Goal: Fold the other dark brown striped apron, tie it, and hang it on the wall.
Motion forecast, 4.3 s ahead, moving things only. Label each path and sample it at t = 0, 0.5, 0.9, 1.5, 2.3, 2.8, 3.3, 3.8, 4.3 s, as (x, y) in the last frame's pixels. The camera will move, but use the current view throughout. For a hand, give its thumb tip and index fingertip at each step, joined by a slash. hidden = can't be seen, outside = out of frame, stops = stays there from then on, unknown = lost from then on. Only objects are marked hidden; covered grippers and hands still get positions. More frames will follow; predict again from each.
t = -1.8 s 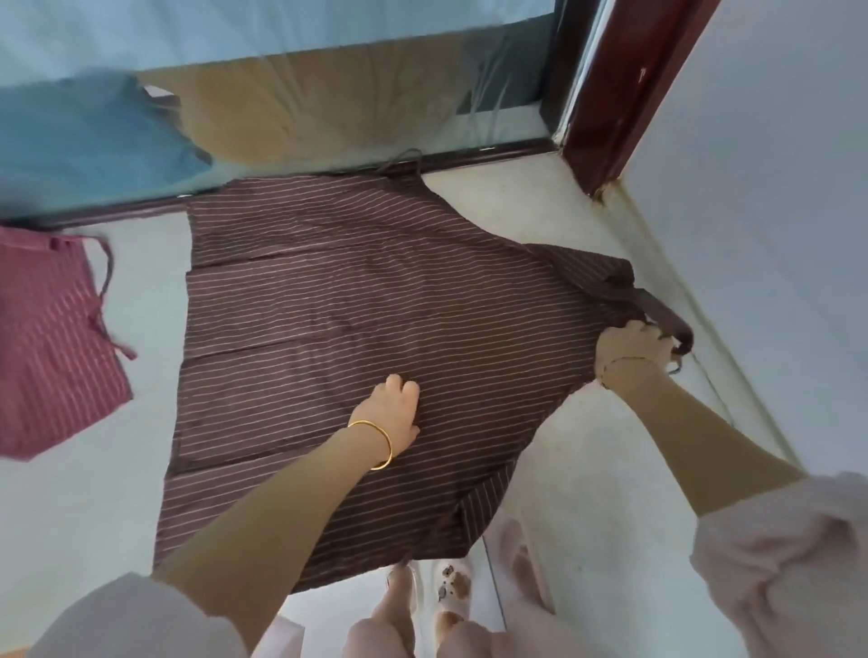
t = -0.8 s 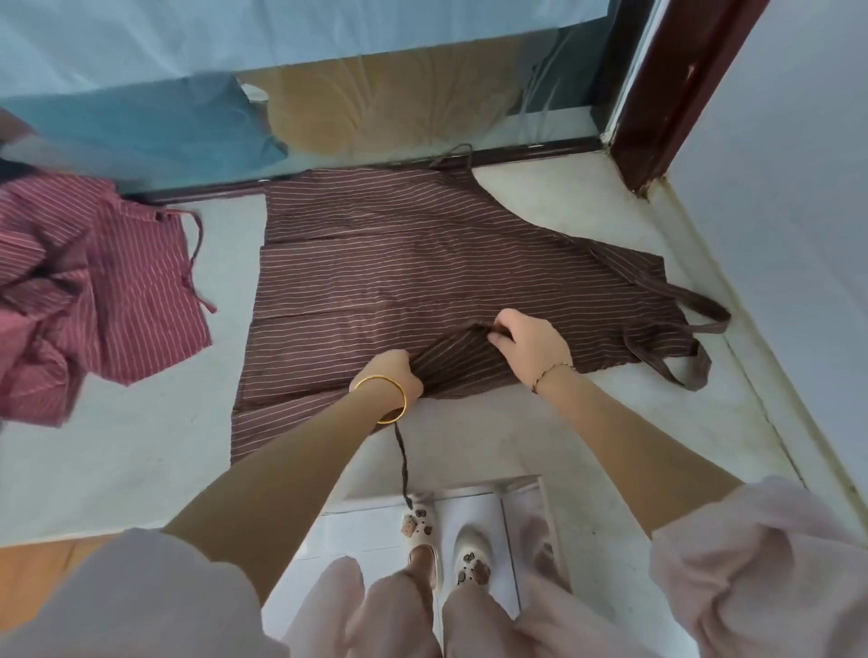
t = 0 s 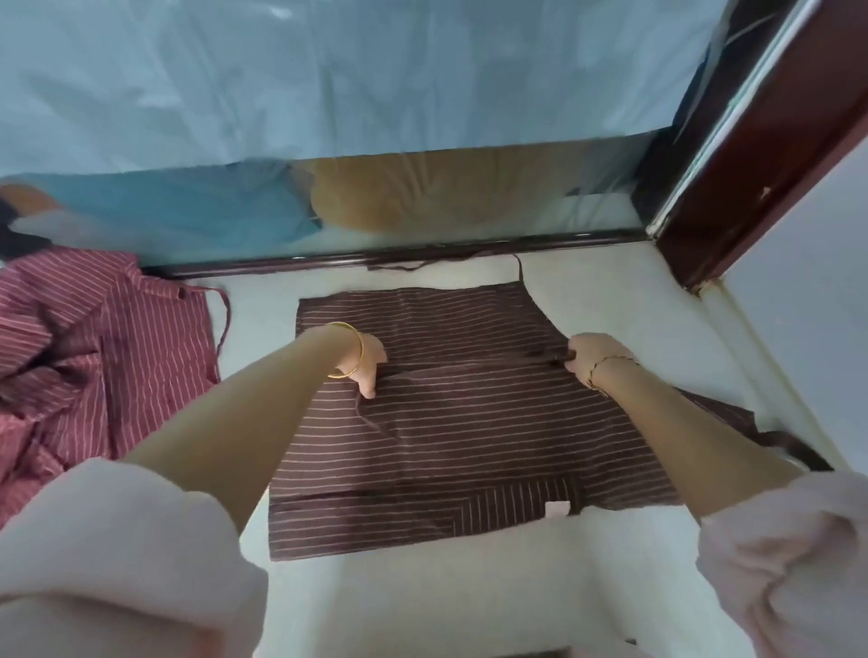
dark brown striped apron: (468, 421) (460, 366) (460, 381) (449, 400) (441, 390) (440, 374) (455, 401) (453, 395) (450, 392)
left hand: (376, 392)/(376, 364) (369, 287)/(365, 289) (371, 315)/(365, 309) (349, 321)/(343, 324) (374, 308)/(370, 303) (387, 324)/(377, 308) (352, 344)/(351, 326) (327, 326)/(311, 327) (318, 315)/(303, 319)
right hand: (568, 359)/(573, 361) (519, 277)/(523, 283) (511, 298)/(518, 305) (506, 309)/(511, 311) (474, 293)/(477, 290) (485, 266)/(485, 251) (443, 348)/(443, 319) (424, 338)/(429, 319) (431, 353)/(422, 344)

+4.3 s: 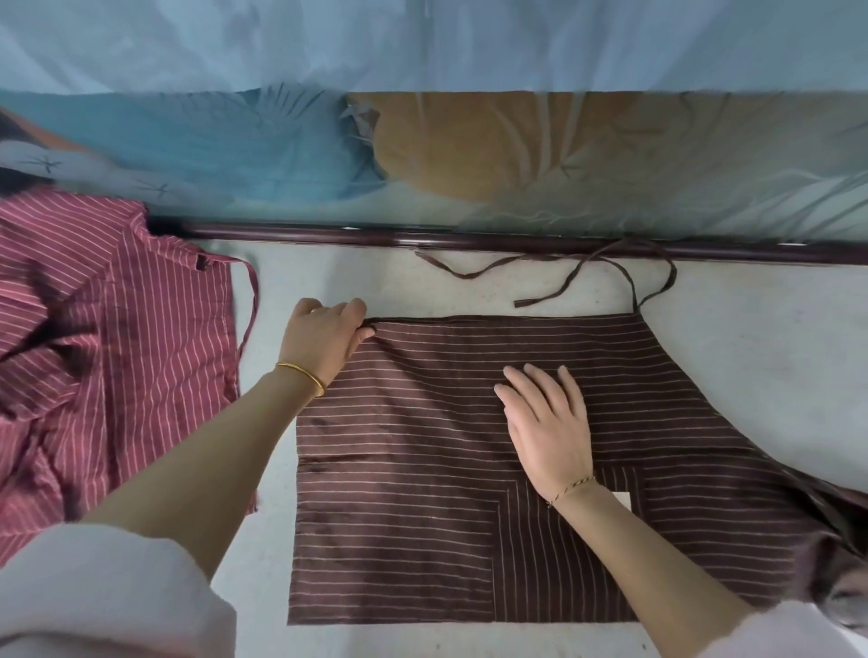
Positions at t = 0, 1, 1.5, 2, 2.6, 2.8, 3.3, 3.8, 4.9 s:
dark brown striped apron: (536, 475) (532, 447) (487, 452) (506, 472) (547, 495) (549, 477) (548, 476) (545, 468) (550, 495)
left hand: (367, 323)/(348, 325) (464, 401)/(464, 354) (477, 452)/(484, 413) (694, 563)/(726, 492) (782, 559)/(799, 500) (851, 530)/(851, 479) (860, 534)/(856, 515) (824, 545)/outside (734, 417)/(772, 456)
right hand: (516, 406)/(504, 388) (532, 371)/(541, 338) (634, 506)/(639, 460) (766, 613)/(785, 605) outside outside outside outside (821, 568)/(793, 543)

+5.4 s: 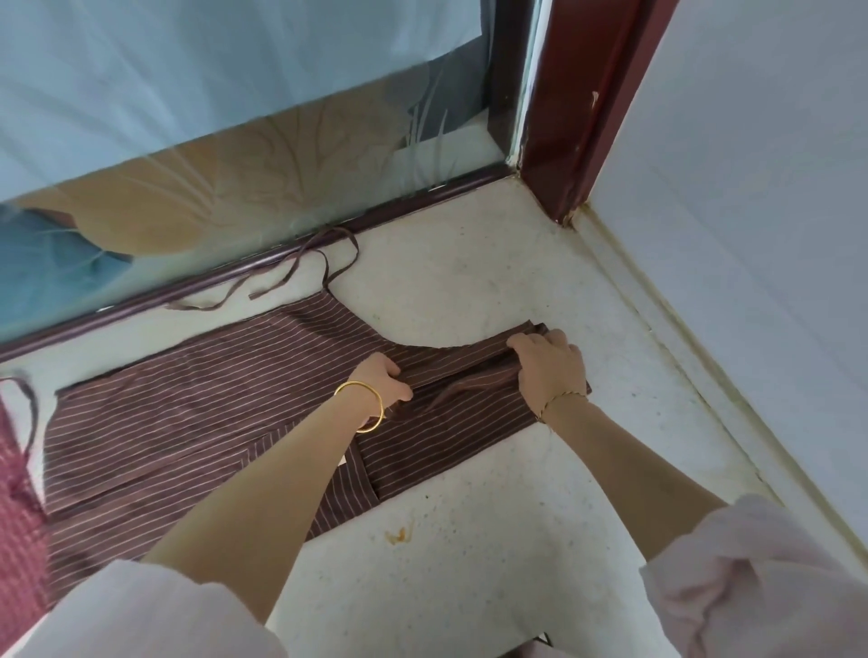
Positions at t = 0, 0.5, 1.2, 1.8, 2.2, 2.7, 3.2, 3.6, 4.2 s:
dark brown striped apron: (298, 421) (294, 417) (292, 418) (293, 426) (289, 422) (302, 428) (312, 378) (316, 406) (341, 411)
left hand: (411, 395)/(400, 374) (396, 392)/(380, 380) (376, 398)/(386, 354) (361, 391)/(347, 388) (310, 378)/(316, 375) (233, 352)/(220, 317) (187, 329)/(198, 316) (160, 427)/(177, 392) (136, 557)/(157, 511)
right hand: (531, 361)/(510, 339) (533, 363)/(527, 338) (526, 353)/(522, 327) (518, 351)/(524, 330) (381, 360)/(383, 368) (309, 312)/(295, 290) (325, 254)/(316, 247) (383, 355)/(372, 344) (403, 411)/(397, 401)

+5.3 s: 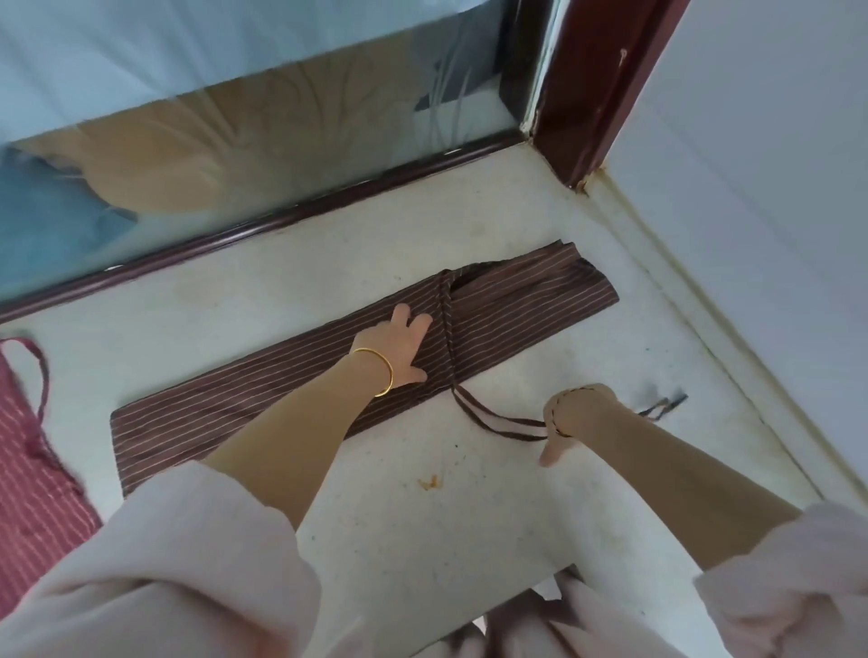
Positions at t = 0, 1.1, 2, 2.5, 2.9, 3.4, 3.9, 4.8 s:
dark brown striped apron: (373, 366) (428, 320) (451, 364) (446, 381) (449, 382) (455, 440) (450, 385) (456, 367)
left hand: (423, 368)/(424, 312) (432, 286)/(400, 245) (431, 464)/(444, 450) (444, 646)/(460, 557) (438, 603)/(457, 558) (439, 555)/(477, 538) (472, 293)/(474, 264) (478, 250)/(470, 238)
right hand: (540, 458)/(568, 439) (459, 291)/(445, 266) (482, 436)/(473, 411) (489, 466)/(479, 426) (504, 465)/(481, 424) (510, 469)/(517, 486) (526, 332)/(490, 366) (500, 335)/(510, 330)

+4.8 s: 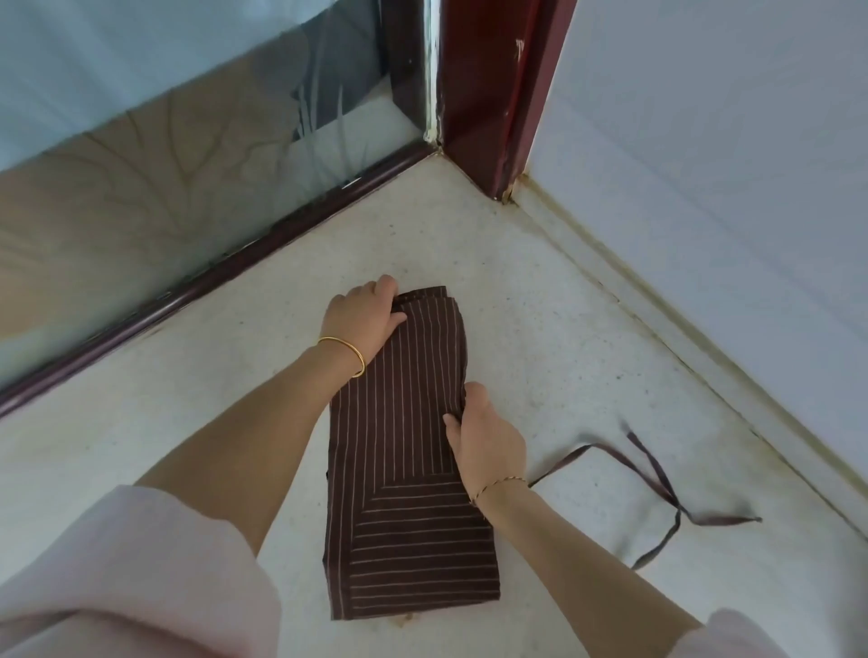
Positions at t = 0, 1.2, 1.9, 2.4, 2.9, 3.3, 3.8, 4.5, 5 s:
dark brown striped apron: (407, 454) (409, 458) (400, 444) (404, 447) (412, 507) (407, 462) (413, 438) stops
left hand: (404, 303)/(391, 289) (409, 368)/(409, 336) (420, 511)/(416, 465) (444, 628)/(435, 552) (404, 623)/(417, 623) (353, 420)/(350, 418) (377, 376)/(369, 374) (418, 414)/(422, 374) (439, 426)/(439, 361)
right hand: (449, 406)/(460, 393) (450, 419)/(443, 362) (441, 504)/(435, 459) (455, 490)/(432, 458) (514, 448)/(459, 466) (498, 473)/(480, 467) (477, 440)/(485, 446) (494, 397)/(493, 441) (458, 447)/(477, 432)

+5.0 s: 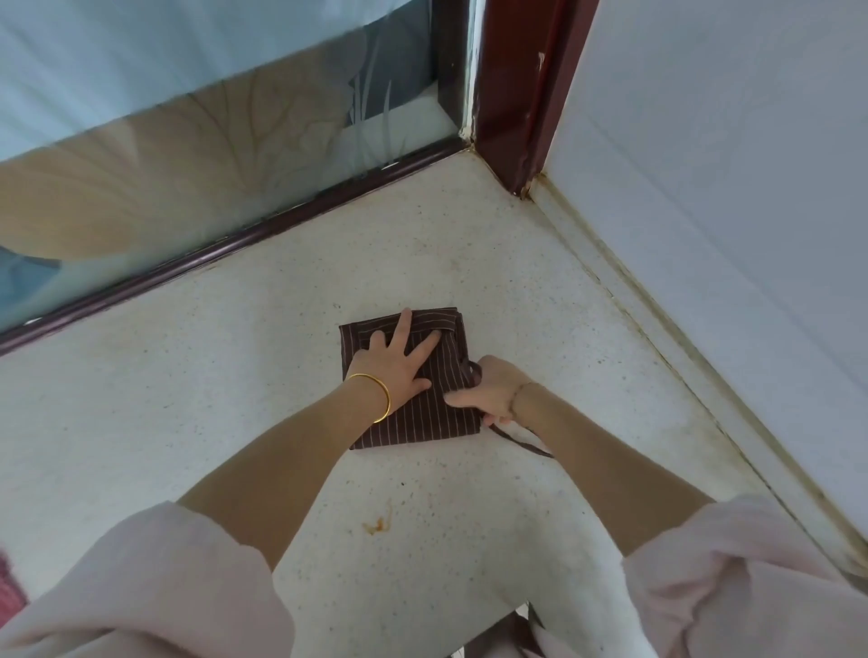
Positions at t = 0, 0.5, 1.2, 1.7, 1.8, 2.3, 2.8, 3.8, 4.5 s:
dark brown striped apron: (410, 380) (412, 377) (409, 379) (410, 386) (410, 386) (385, 281) (398, 398) (388, 426) (393, 419)
left hand: (432, 377)/(440, 322) (410, 366)/(401, 326) (371, 324)/(367, 304) (384, 346)/(374, 317) (385, 346)/(376, 318) (349, 264)/(342, 248) (360, 464)/(387, 418) (349, 406)/(343, 421) (410, 417)/(420, 365)
right hand: (444, 393)/(464, 388) (523, 319)/(506, 302) (466, 328)/(446, 317) (449, 340)/(446, 313) (449, 341)/(448, 318) (423, 240)/(420, 235) (448, 449)/(436, 435) (428, 383)/(446, 385) (488, 383)/(474, 386)

